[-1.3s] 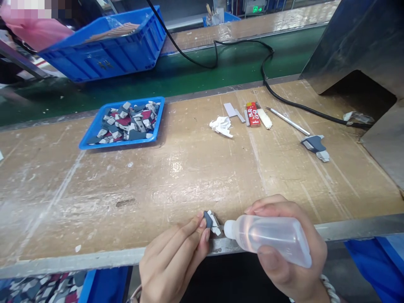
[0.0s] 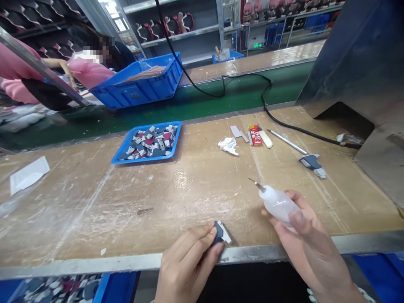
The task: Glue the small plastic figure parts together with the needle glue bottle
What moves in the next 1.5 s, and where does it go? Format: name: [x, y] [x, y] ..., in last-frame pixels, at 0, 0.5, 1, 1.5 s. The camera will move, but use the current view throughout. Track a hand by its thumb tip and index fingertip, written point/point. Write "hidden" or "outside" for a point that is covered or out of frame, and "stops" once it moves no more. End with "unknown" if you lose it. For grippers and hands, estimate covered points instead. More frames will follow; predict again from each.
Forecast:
translucent needle glue bottle: [280, 207] [263, 199] [263, 211] [263, 211]
blue-grey and white figure part: [221, 233] [219, 236] outside outside
left hand: [215, 243]/[221, 238] [212, 251]/[217, 237] outside unknown
right hand: [286, 210]/[284, 201] [252, 209]/[264, 185] outside outside

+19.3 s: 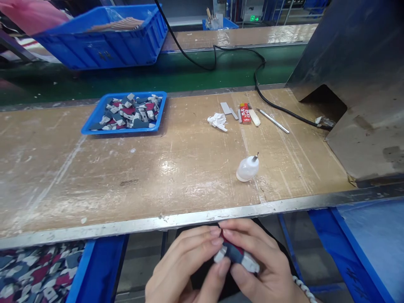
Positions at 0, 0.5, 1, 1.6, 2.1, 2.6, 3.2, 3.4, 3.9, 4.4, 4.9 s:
blue-grey and white figure part: [235, 253] [223, 245] [228, 263] [226, 263] [223, 243] [226, 244] [222, 213] [221, 212] [217, 210] [223, 219] outside
left hand: [219, 250]/[224, 245] [213, 242]/[220, 238] [221, 249]/[228, 248] [220, 245]/[229, 245] [209, 235]/[217, 230] [210, 237]/[217, 229] [211, 217]/[212, 195] [210, 217]/[216, 199] [206, 211]/[214, 206] [206, 226]/[212, 206] [233, 298]/[221, 280]
right hand: [229, 272]/[224, 235] [220, 266]/[206, 250] [227, 250]/[216, 236] [228, 246]/[227, 264] [225, 273]/[222, 226] [230, 264]/[224, 235] [223, 223]/[222, 205] [222, 221]/[220, 205] [220, 219]/[217, 202] [224, 227]/[218, 209] outside/[237, 291]

